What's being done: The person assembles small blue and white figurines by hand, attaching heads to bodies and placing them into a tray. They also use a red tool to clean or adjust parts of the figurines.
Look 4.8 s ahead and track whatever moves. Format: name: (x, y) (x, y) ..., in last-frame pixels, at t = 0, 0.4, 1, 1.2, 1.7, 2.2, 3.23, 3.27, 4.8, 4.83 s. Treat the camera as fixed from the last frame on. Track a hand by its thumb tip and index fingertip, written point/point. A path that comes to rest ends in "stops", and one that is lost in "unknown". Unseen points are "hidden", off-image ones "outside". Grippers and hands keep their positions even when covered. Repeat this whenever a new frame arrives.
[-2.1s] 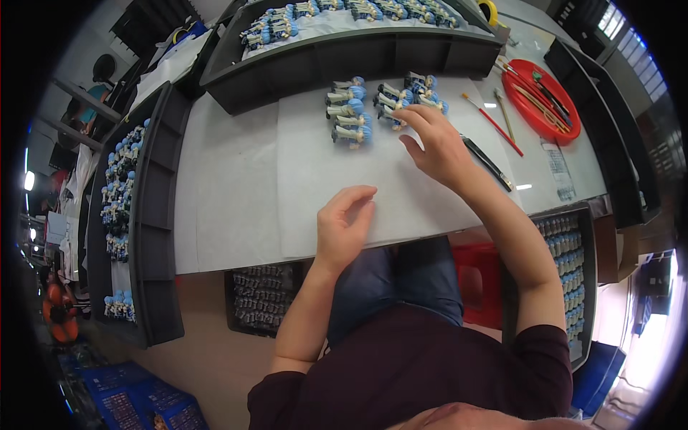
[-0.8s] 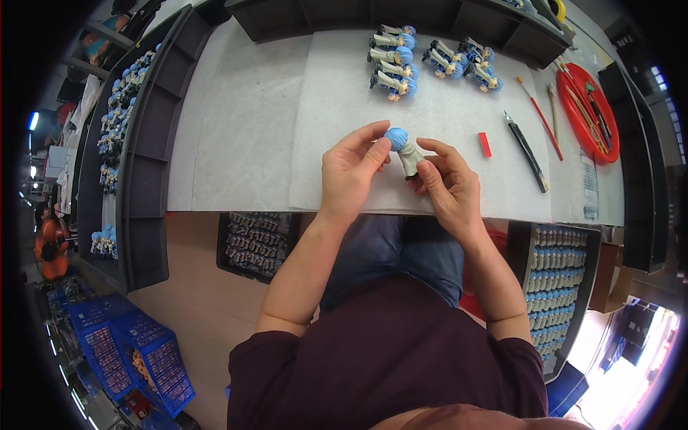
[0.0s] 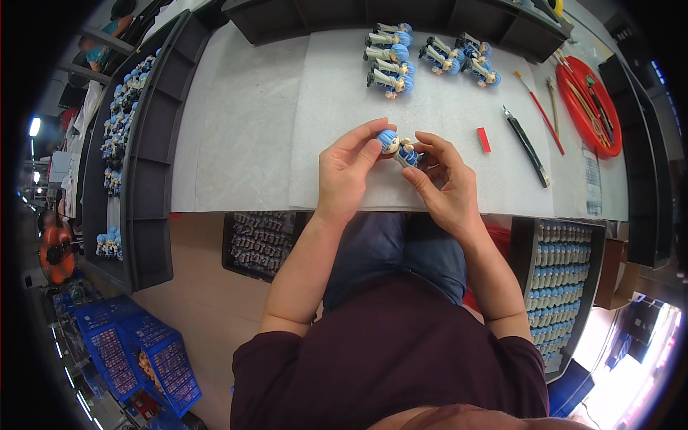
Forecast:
blue-haired figurine: (400, 150) (402, 149) (400, 147) (400, 147) (398, 154) (405, 156) (404, 151) (404, 151) (417, 158) (416, 158)
small red sanding block: (484, 140) (484, 140) (484, 140) (484, 140) (484, 140) (484, 140) (484, 140) (484, 140) (473, 148) (467, 151)
left hand: (377, 139)/(386, 120) (386, 142)/(392, 122) (380, 132)/(385, 119) (381, 134)/(386, 120) (379, 142)/(388, 121) (392, 147)/(396, 127) (392, 158)/(389, 124) (392, 158)/(389, 124) (412, 169)/(411, 151) (412, 169)/(410, 153)
right hand: (406, 171)/(418, 135) (412, 164)/(423, 131) (405, 173)/(417, 137) (405, 173)/(417, 137) (403, 179)/(416, 134) (407, 178)/(421, 138) (413, 171)/(431, 128) (412, 171)/(431, 128) (482, 146)/(474, 134) (477, 147)/(469, 137)

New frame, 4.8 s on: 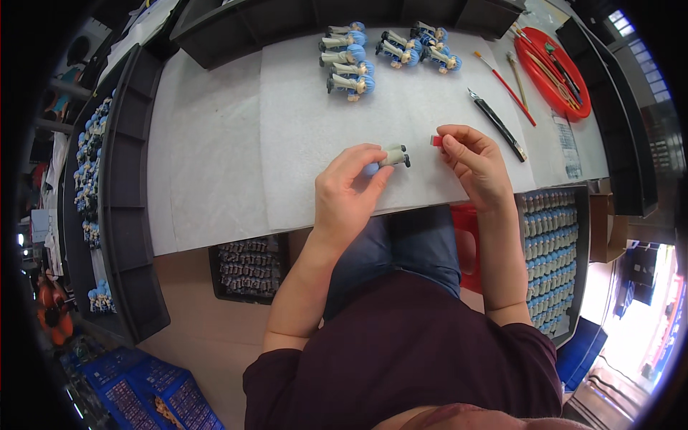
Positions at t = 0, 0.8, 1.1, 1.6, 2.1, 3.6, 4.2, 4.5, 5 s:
small red sanding block: (437, 141) (408, 155) (405, 163) (420, 148) (412, 157) (415, 168) (408, 146) hidden hidden
right hand: (447, 136)/(437, 126) (407, 147)/(414, 137) (409, 146)/(416, 138) (422, 140)/(431, 135) (412, 150)/(422, 149) (417, 158)/(432, 156) (392, 151)/(407, 137) (404, 146)/(406, 129) (391, 155)/(381, 139)

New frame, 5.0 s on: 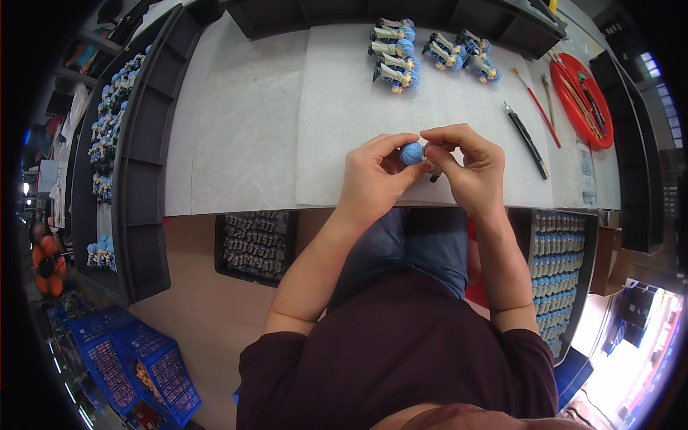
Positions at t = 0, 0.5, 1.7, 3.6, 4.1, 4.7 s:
right hand: (429, 150)/(424, 132) (423, 144)/(425, 129) (421, 144)/(424, 137) (425, 153)/(428, 149) stops

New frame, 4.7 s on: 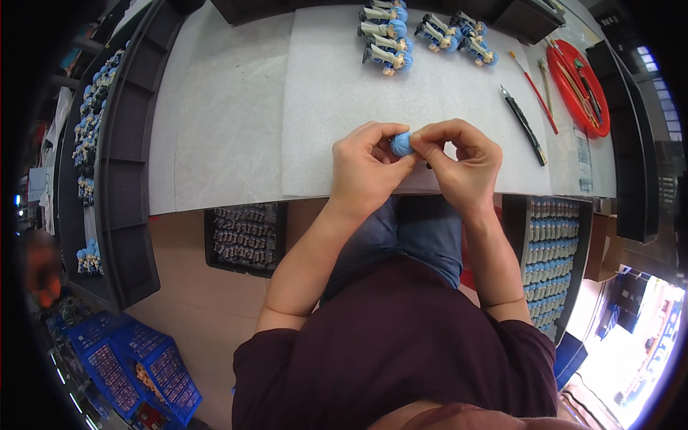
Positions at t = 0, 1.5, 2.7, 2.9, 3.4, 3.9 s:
blue-haired figurine: (406, 145) (412, 146) (412, 132) stops
black craft knife: (523, 125) (523, 125) (437, 140) (437, 149) stops
right hand: (421, 139)/(425, 135) (455, 126)/(457, 122) (433, 150)/(438, 130) (427, 152)/(435, 139) (424, 155)/(434, 144) (422, 155)/(433, 145)

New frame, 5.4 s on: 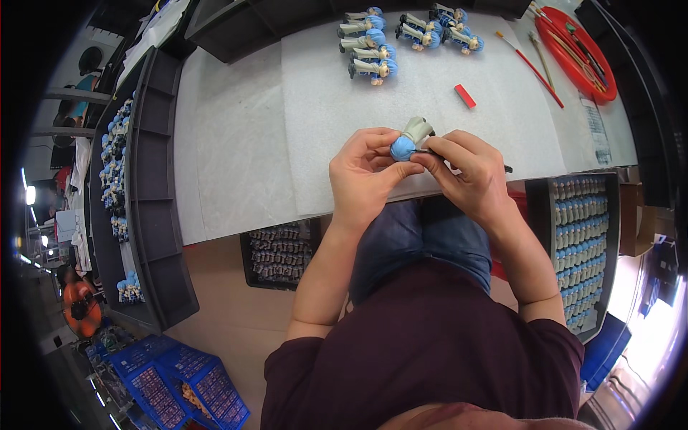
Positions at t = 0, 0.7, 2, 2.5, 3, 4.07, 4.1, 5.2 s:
black craft knife: (439, 156) (438, 152) (531, 106) (538, 112) stops
right hand: (420, 158)/(428, 145) (421, 156)/(429, 145) (511, 89)/(514, 78) (477, 86)/(463, 84) (477, 95)/(454, 93) (417, 131)/(420, 124) (417, 131)/(420, 125) (433, 113)/(443, 115)

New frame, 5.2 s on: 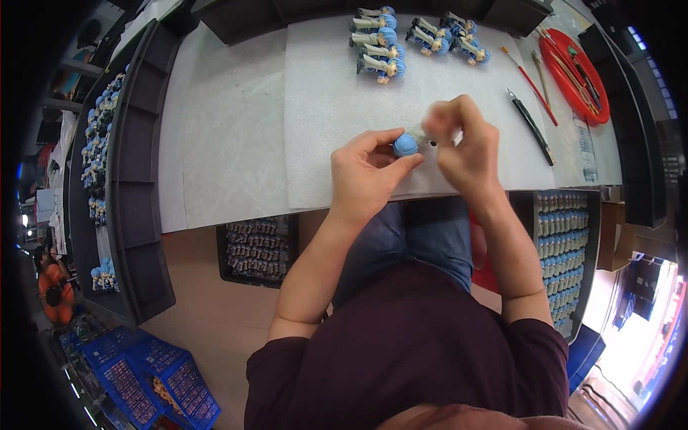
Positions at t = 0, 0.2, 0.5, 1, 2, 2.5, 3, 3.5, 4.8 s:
blue-haired figurine: (413, 142) (414, 140) (416, 140) (412, 137) (393, 144) (395, 142) (398, 142) (412, 138) (421, 139)
cotton-tipped wooden stick: (541, 77) (541, 77) (541, 77) (541, 77) (535, 66) (601, 89) (590, 94) (476, 122) (453, 133)
left hand: (418, 157)/(405, 132) (416, 159)/(406, 131) (412, 158)/(405, 128) (406, 156)/(398, 117) (392, 140)/(382, 112) (411, 161)/(383, 111) (416, 164)/(388, 110) (433, 160)/(406, 112) (440, 162)/(417, 113)
right hand: (437, 117)/(447, 120) (479, 103)/(491, 101) (495, 111)/(499, 102) (429, 148)/(426, 125) (540, 74)/(541, 69) (606, 94)/(606, 91) (597, 98)/(597, 96) (496, 123)/(501, 117) (466, 132)/(466, 129)

